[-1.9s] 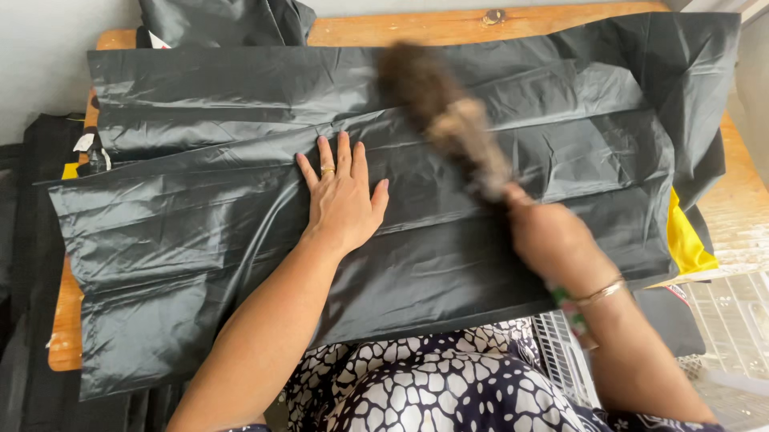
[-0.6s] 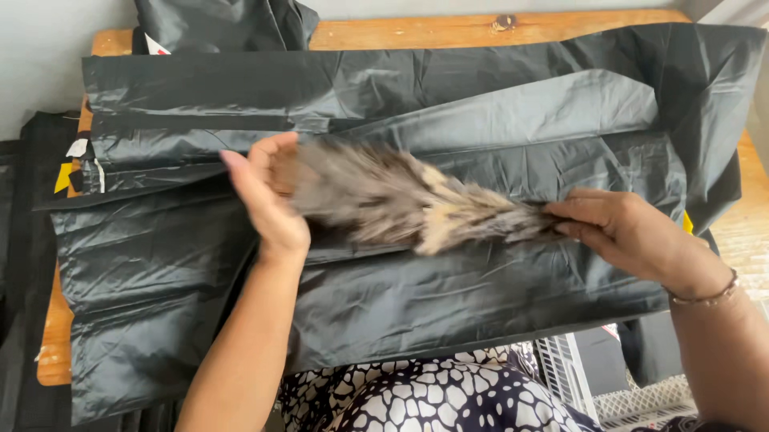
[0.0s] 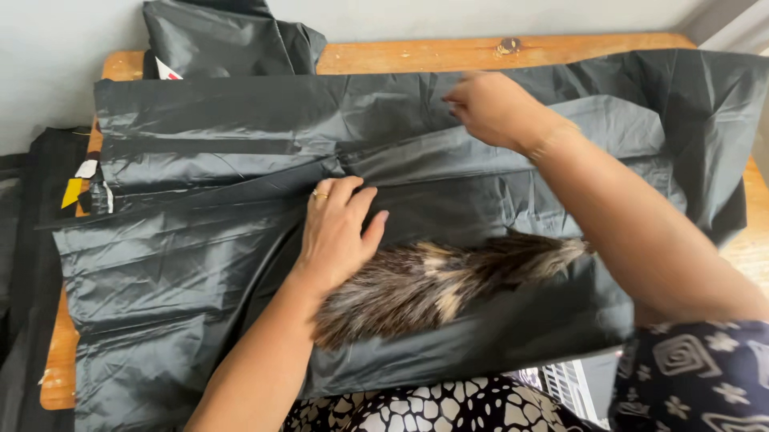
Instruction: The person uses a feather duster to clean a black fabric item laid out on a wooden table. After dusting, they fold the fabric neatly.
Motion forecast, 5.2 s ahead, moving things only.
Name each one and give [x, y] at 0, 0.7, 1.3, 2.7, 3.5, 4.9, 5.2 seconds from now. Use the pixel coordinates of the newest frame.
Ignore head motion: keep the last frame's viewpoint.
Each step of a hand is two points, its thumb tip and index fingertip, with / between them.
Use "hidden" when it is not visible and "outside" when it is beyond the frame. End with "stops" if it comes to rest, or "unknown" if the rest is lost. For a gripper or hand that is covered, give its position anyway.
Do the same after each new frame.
feather duster with green floral handle: [475, 271] [475, 271] [475, 271] [475, 271] [475, 271] [469, 191] [441, 234]
long black fabric garment with yellow patch: [402, 216] [400, 215] [408, 248] [421, 254] [429, 212] [423, 227] [411, 231]
left hand: [383, 214]/[374, 190] [387, 219]/[377, 204] [393, 264]/[382, 242] [415, 224]/[415, 185] [409, 203]/[397, 161] [400, 203]/[400, 161] [401, 207]/[395, 170]
right hand: [453, 107]/[445, 101] [448, 108]/[446, 100] [452, 252]/[457, 256] [451, 180]/[442, 158] [471, 153]/[478, 118] [449, 130]/[462, 82] [436, 187]/[435, 156]

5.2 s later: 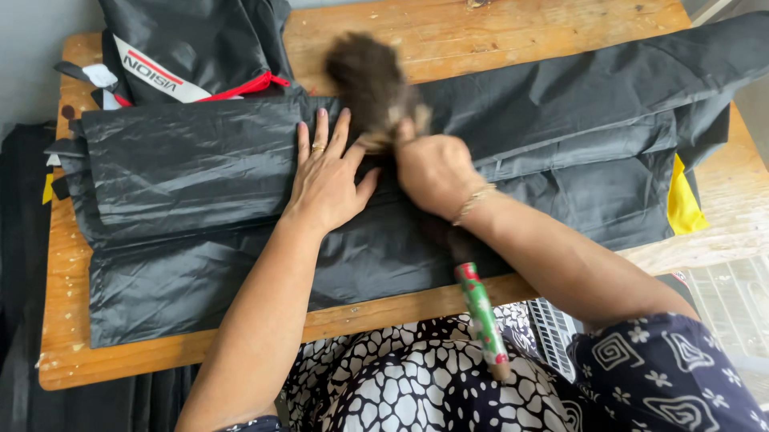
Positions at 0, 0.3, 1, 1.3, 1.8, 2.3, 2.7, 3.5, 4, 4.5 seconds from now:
feather duster with green floral handle: [421, 198] [574, 179] [500, 173] [453, 186] [512, 144] [447, 179] [456, 175] [416, 198] [474, 154] [524, 159]
long black fabric garment with yellow patch: [390, 198] [396, 196] [399, 190] [395, 192] [398, 190] [400, 192] [397, 194] [393, 199] [405, 189] [465, 183]
left hand: [378, 173]/[370, 137] [382, 173]/[371, 130] [376, 178]/[339, 109] [367, 149]/[319, 97] [374, 168]/[348, 122] [361, 176]/[331, 113] [362, 169]/[343, 119] [367, 173]/[342, 137] [366, 169]/[342, 123] [394, 200]/[376, 156]
right hand: [412, 151]/[410, 120] [581, 126]/[589, 125] [504, 108]/[511, 99] [451, 127]/[457, 104] [522, 96]/[529, 103] [435, 133]/[428, 113] [454, 117]/[455, 112] [393, 166]/[382, 134] [447, 114]/[457, 68] [524, 107]/[517, 70]

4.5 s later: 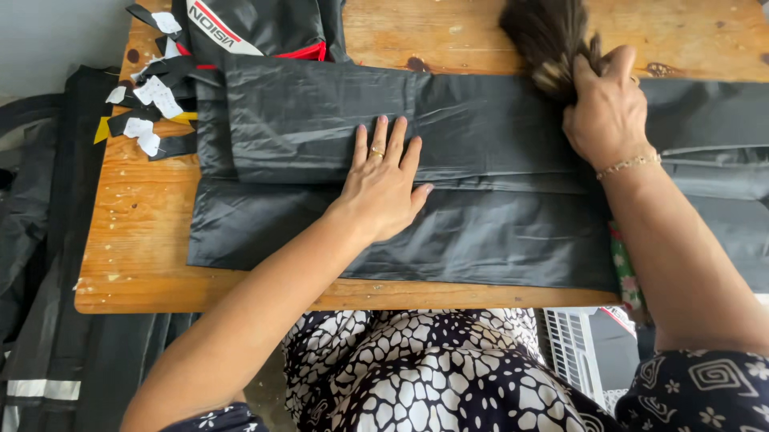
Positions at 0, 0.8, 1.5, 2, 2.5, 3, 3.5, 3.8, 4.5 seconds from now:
feather duster with green floral handle: [579, 156] [491, 199] [432, 207] [461, 204] [492, 192] [543, 177] [507, 188] [474, 204] [478, 199]
long black fabric garment with yellow patch: [505, 180] [489, 181] [497, 177] [509, 175] [490, 182] [496, 185] [495, 185] [498, 184] [490, 190]
left hand: [429, 185]/[417, 138] [408, 184]/[372, 110] [392, 152]/[340, 91] [391, 146]/[336, 90] [391, 146]/[338, 92] [397, 179]/[368, 127] [397, 182]/[357, 134] [405, 167]/[351, 114] [398, 185]/[401, 161]
right hand: [581, 109]/[580, 69] [473, 150]/[463, 130] [420, 199]/[403, 178] [440, 173]/[424, 154] [476, 144]/[469, 124] [523, 115]/[523, 93] [490, 133]/[483, 112] [446, 167]/[438, 144] [452, 163]/[442, 135]

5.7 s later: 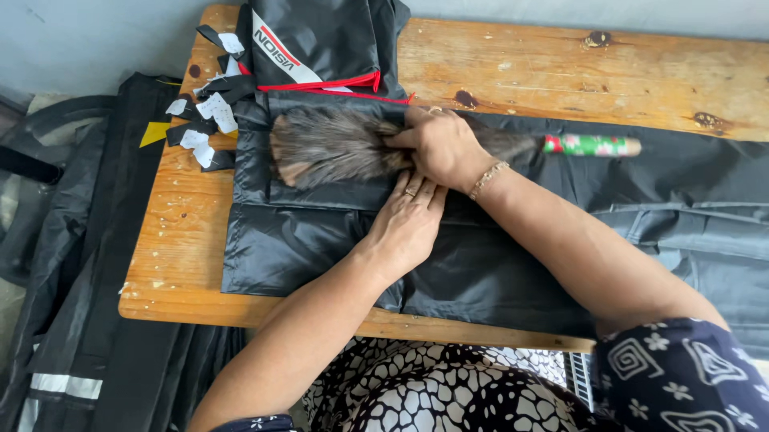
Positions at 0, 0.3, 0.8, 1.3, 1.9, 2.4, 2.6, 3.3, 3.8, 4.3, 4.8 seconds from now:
feather duster with green floral handle: [463, 144] [455, 158] [471, 158] [486, 200] [503, 193] [582, 225] [665, 233] [584, 259] [508, 275] [614, 269] [598, 265]
long black fabric garment with yellow patch: [511, 230] [509, 233] [515, 237] [527, 255] [531, 256] [529, 249] [527, 247] [520, 258] [512, 258] [509, 258] [493, 254]
left hand: [436, 214]/[447, 181] [434, 219]/[445, 196] [444, 226]/[455, 191] [473, 258]/[449, 224] [464, 225]/[417, 162] [462, 232]/[424, 174] [457, 225]/[427, 173] [424, 233]/[423, 182] [417, 237]/[418, 184] [417, 227]/[394, 185] [493, 202]/[463, 155]
right hand: [413, 153]/[393, 147] [404, 165]/[385, 165] [426, 164]/[403, 154] [428, 194]/[406, 192] [440, 180]/[439, 171] [565, 193]/[565, 188] [645, 187]/[649, 182] [586, 183]/[592, 178] [485, 220]/[487, 217] [638, 193]/[638, 192] [604, 190]/[613, 181]

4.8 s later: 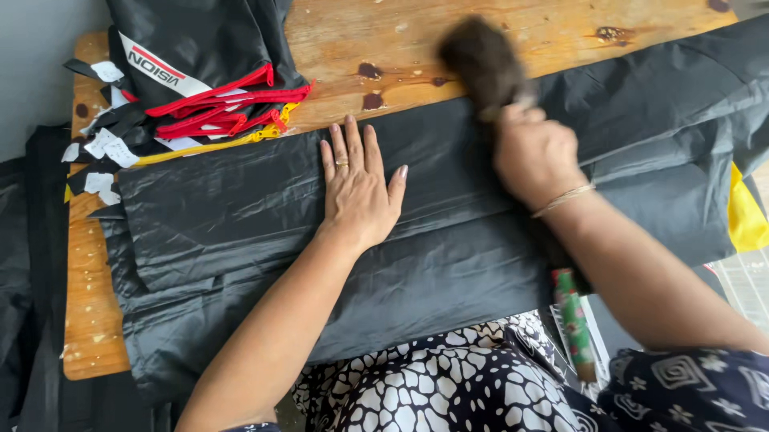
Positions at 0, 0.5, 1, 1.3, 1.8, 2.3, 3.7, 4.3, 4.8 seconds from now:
feather duster with green floral handle: [529, 202] [455, 236] [511, 225] [470, 232] [468, 240] [545, 211] [551, 194] [543, 173] [458, 234]
long black fabric garment with yellow patch: [427, 218] [418, 227] [387, 234] [360, 241] [319, 253] stops
left hand: [406, 168]/[367, 129] [395, 188]/[356, 144] [374, 194]/[343, 142] [395, 178]/[355, 138] [377, 171]/[350, 127] [392, 172]/[357, 124] [390, 173]/[350, 123] [393, 170]/[345, 121] [397, 162]/[337, 115]
right hand: [516, 127]/[522, 115] [428, 187]/[431, 182] [494, 157]/[497, 151] [452, 177]/[451, 171] [443, 186]/[441, 177] [540, 125]/[544, 126] [548, 120]/[552, 122] [541, 100]/[545, 108] [428, 174]/[432, 167]

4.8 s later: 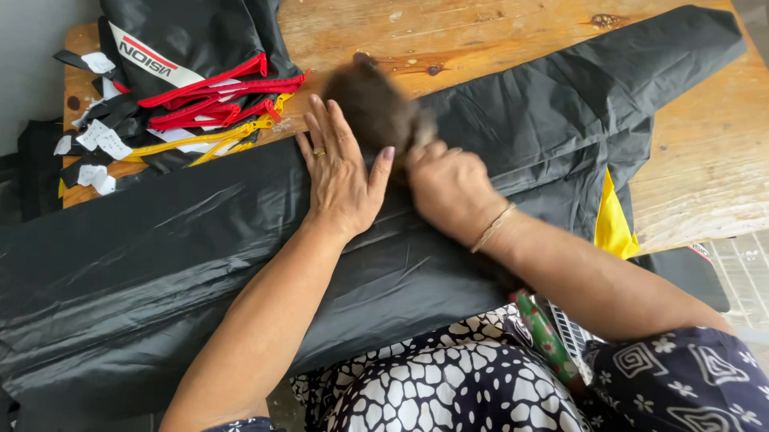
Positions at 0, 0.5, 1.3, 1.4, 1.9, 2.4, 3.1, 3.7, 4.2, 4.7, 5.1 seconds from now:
feather duster with green floral handle: [454, 222] [530, 191] [510, 201] [458, 237] [561, 166] [510, 192] [519, 194] [502, 195] [467, 210] [530, 160] [481, 205]
long black fabric garment with yellow patch: [318, 246] [316, 246] [318, 245] [314, 244] [315, 241] [320, 248] [329, 250] [299, 202] [275, 203] [283, 208] [283, 207]
left hand: [392, 151]/[332, 103] [402, 169]/[362, 116] [398, 162]/[352, 112] [392, 158]/[341, 106] [397, 164]/[349, 112] [390, 162]/[353, 123] [319, 145]/[293, 139] [273, 84]/[235, 76] [375, 147]/[364, 108] [384, 151]/[372, 104] [382, 153]/[369, 106]
right hand: [423, 163]/[428, 155] [531, 109]/[526, 108] [494, 128]/[499, 117] [426, 169]/[424, 141] [571, 101]/[569, 100] [497, 118]/[500, 114] [511, 118]/[513, 105] [483, 125]/[487, 96] [441, 157]/[424, 107] [527, 80]/[545, 79] [476, 122]/[479, 112]

